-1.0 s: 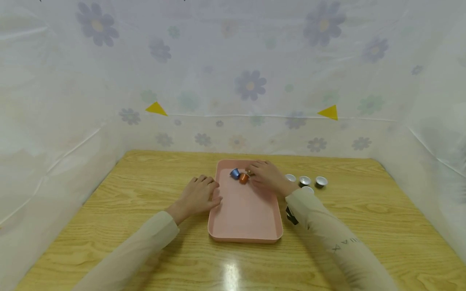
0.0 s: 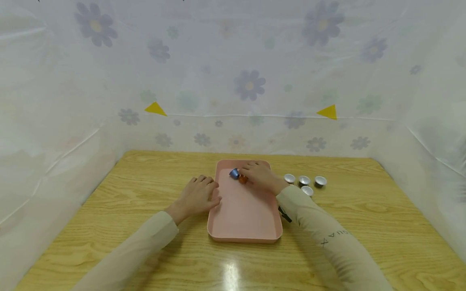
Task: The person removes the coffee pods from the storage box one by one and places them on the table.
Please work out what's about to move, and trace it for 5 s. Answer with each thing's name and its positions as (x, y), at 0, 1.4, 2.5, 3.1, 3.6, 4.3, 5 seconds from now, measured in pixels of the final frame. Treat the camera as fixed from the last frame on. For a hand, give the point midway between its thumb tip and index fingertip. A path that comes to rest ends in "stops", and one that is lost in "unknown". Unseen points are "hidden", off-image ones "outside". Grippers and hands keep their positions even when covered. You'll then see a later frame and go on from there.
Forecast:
orange coffee pod: (243, 179) (244, 181) (248, 181) (257, 182) (266, 182) (280, 183) (299, 185)
right hand: (244, 176) (246, 181) (248, 181) (252, 182) (263, 183) (277, 184) (297, 184)

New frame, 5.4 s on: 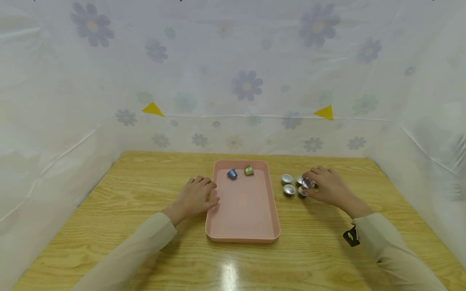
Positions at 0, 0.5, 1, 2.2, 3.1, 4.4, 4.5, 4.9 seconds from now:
orange coffee pod: (308, 184) (318, 186) (320, 190) stops
right hand: (305, 185) (316, 187) (319, 191) (319, 194) (312, 187) (281, 182) (278, 181) (269, 178)

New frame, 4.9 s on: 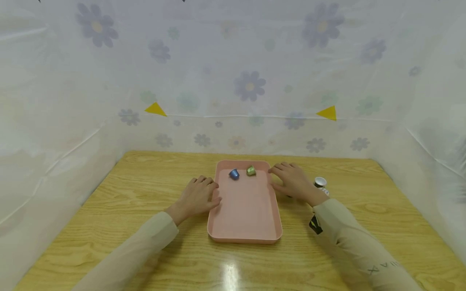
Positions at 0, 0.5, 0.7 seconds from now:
right hand: (271, 179) (264, 175) (262, 174)

